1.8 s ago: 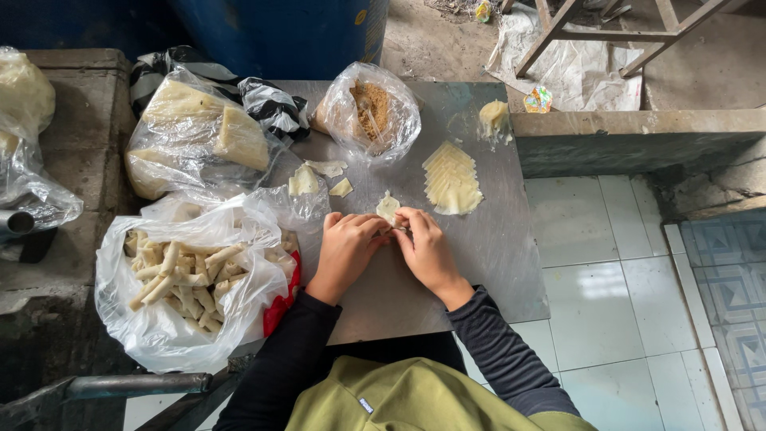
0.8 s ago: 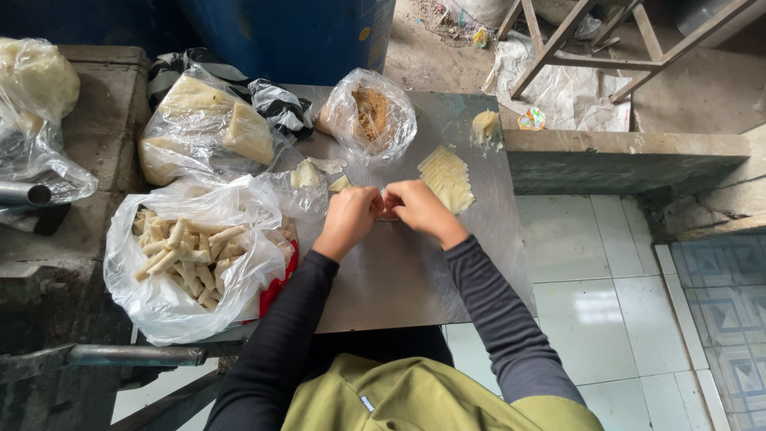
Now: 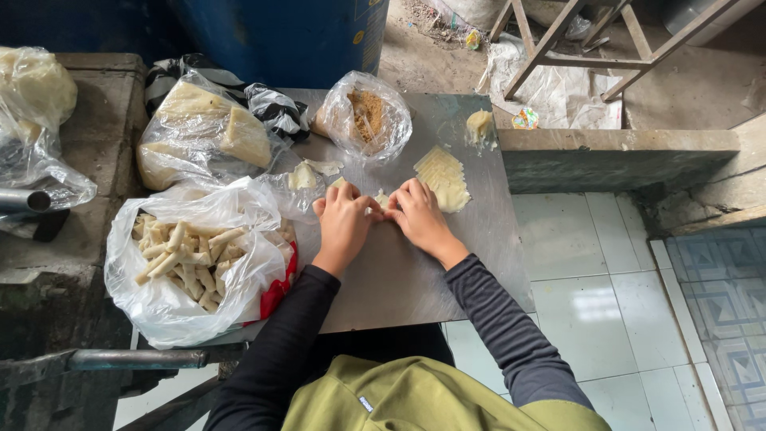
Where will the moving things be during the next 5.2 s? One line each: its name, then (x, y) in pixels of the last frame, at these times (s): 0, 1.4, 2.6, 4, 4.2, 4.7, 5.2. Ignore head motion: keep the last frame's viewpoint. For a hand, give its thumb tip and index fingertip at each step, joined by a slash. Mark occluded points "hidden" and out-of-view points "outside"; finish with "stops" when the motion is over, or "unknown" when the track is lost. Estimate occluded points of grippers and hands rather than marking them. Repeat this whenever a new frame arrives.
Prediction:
small pastry wrapper / roll: (381, 206) (372, 181) (195, 273) (193, 257) stops
small pastry wrapper / roll: hidden (437, 196) (377, 217) (386, 216) stops
left hand: (375, 216)/(375, 211) (372, 180)/(370, 176) (192, 295)/(173, 280) (373, 225)/(360, 217) stops
right hand: (389, 209)/(394, 205) (431, 215)/(434, 201) (377, 233)/(382, 227) (370, 133)/(364, 120) (363, 105)/(362, 93) (371, 98)/(372, 96) (360, 94)/(362, 92)

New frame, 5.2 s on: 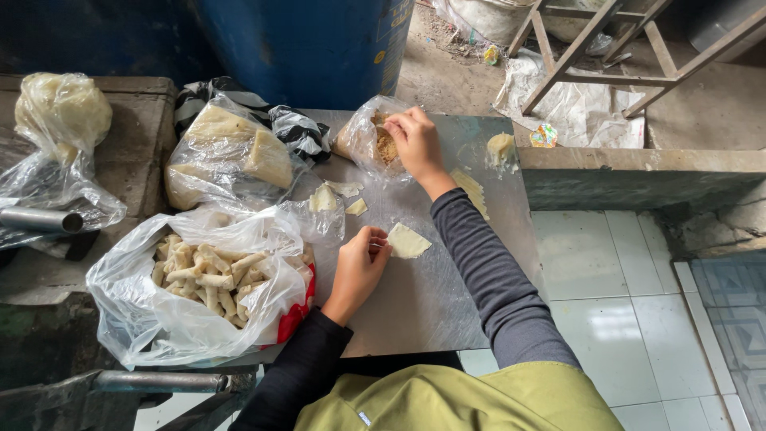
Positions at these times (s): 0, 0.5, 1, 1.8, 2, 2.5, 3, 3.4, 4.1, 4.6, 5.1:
small clear plastic spoon: (382, 123) (395, 140) (416, 195) (415, 258) (429, 243) hidden hidden hidden hidden hidden hidden
left hand: (389, 246)/(383, 236) (386, 246)/(381, 235) (382, 248)/(377, 238) (382, 246)/(377, 236) (384, 246)/(380, 238) (390, 249)/(386, 235) (396, 253)/(393, 253) (389, 258)/(392, 252) (391, 248)/(390, 246) (389, 238)/(390, 238) (397, 240)/(385, 236)
right hand: (383, 118)/(385, 116) (408, 117)/(400, 125) (458, 186)/(446, 189) (439, 283)/(425, 273) (453, 257)/(449, 252) (413, 174)/(421, 150) (421, 251)/(424, 246) (406, 257)/(402, 242) (404, 258)/(400, 247) (401, 237)/(408, 231) (402, 235)/(409, 231)

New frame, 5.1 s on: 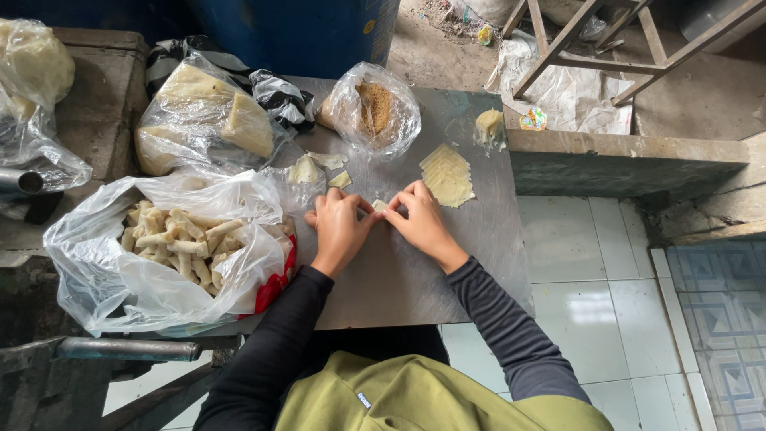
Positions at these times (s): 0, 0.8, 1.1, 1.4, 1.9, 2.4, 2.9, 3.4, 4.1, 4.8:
small pastry wrapper / roll: hidden hidden hidden hidden (444, 195) (469, 172) (386, 214) (399, 213) stops
left hand: (380, 215)/(369, 211) (372, 216)/(372, 210) (374, 220)/(368, 217) (369, 189)/(358, 179) (371, 228)/(355, 222) (183, 252)/(152, 251) (169, 231)/(153, 229) (381, 213)/(366, 204) (381, 217)/(372, 206) (383, 217)/(378, 208)
right hand: (386, 210)/(392, 206) (388, 211)/(391, 205) (389, 217)/(393, 213) (382, 187)/(391, 181) (433, 208)/(440, 196) (479, 160)/(481, 160) (387, 200)/(387, 194) (369, 143)/(368, 123) (370, 117)/(369, 110) (346, 110)/(344, 97)

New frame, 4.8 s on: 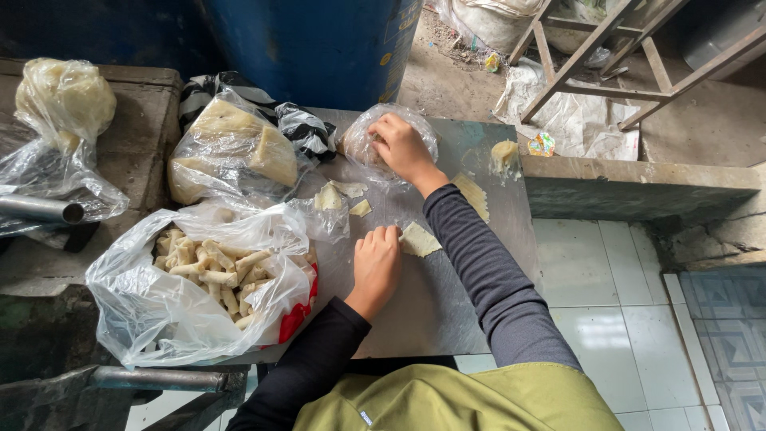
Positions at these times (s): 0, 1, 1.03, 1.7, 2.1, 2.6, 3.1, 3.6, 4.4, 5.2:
small clear plastic spoon: hidden (401, 144) (402, 145) (423, 217) (421, 250) (432, 259) (425, 260) (428, 261) (413, 136) (392, 148)
left hand: (401, 244)/(396, 235) (396, 240)/(393, 232) (396, 240)/(394, 232) (392, 244)/(389, 237) (392, 243)/(389, 235) (394, 243)/(390, 235) (396, 249)/(394, 233) (394, 243)/(392, 233) (400, 247)/(400, 241) (404, 258)/(405, 253)
right hand: (368, 142)/(367, 129) (415, 130)/(408, 130) (417, 131)/(409, 133) (470, 211)/(454, 212) (453, 258)/(442, 253) (466, 285)/(449, 276) (452, 269)/(442, 265) (456, 273)/(446, 268) (423, 169)/(418, 142) (416, 256)/(417, 245)

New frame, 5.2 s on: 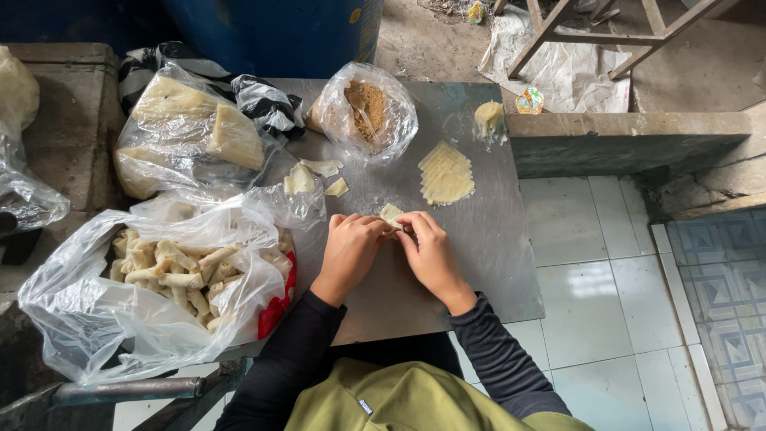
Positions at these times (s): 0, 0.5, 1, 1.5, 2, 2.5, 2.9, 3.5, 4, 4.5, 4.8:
small pastry wrapper / roll: (391, 218) (388, 216) (392, 212) (392, 213) (391, 211) (386, 194) (383, 187) hidden hidden hidden hidden
small pastry wrapper / roll: hidden hidden hidden hidden hidden hidden (439, 189) (468, 160) (397, 207) stops
left hand: (387, 235)/(387, 230) (385, 216)/(384, 218) (384, 222)/(384, 222) (386, 222)/(387, 217) (385, 221)/(384, 212) (386, 172)/(379, 174) (382, 192)/(374, 188) (169, 299)/(153, 296) (251, 249)/(234, 238) (381, 212)/(374, 207) (381, 212)/(375, 211)
right hand: (399, 233)/(399, 221) (394, 216)/(393, 213) (400, 219)/(400, 217) (397, 223)/(401, 214) (398, 219)/(400, 211) (408, 168)/(414, 171) (427, 202)/(434, 197) (475, 144)/(472, 146) (399, 153)/(400, 150) (373, 125)/(378, 115) (390, 106)/(391, 104)

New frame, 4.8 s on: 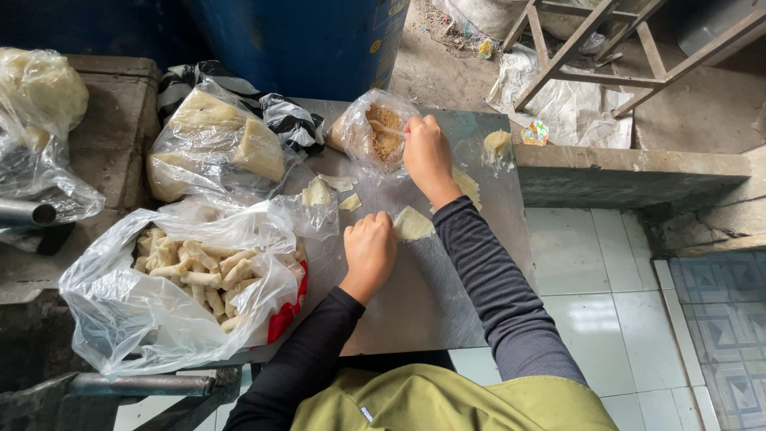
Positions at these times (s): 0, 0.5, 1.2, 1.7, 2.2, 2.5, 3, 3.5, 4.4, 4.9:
small pastry wrapper / roll: (412, 224) (412, 224) (401, 225) (403, 224) (407, 225) (406, 224) (405, 224) (405, 224) (397, 221) (396, 227)
small clear plastic spoon: (388, 129) (392, 138) (417, 224) (413, 233) (415, 161) (382, 139) stops
left hand: (391, 230)/(386, 228) (382, 225)/(374, 222) (381, 234)/(374, 225) (379, 228)/(377, 222) (393, 232)/(390, 228) (394, 235)/(392, 234) (396, 235)/(394, 235) (396, 241)/(392, 240) (388, 236)/(389, 235) (395, 215)/(391, 212)
right hand: (406, 130)/(407, 128) (414, 138)/(408, 136) (448, 228)/(440, 223) (453, 250)/(440, 237) (443, 177)/(444, 171) (425, 173)/(430, 169) (422, 228)/(427, 225) (421, 226)/(426, 225) (400, 246)/(397, 233) (405, 214)/(401, 210)

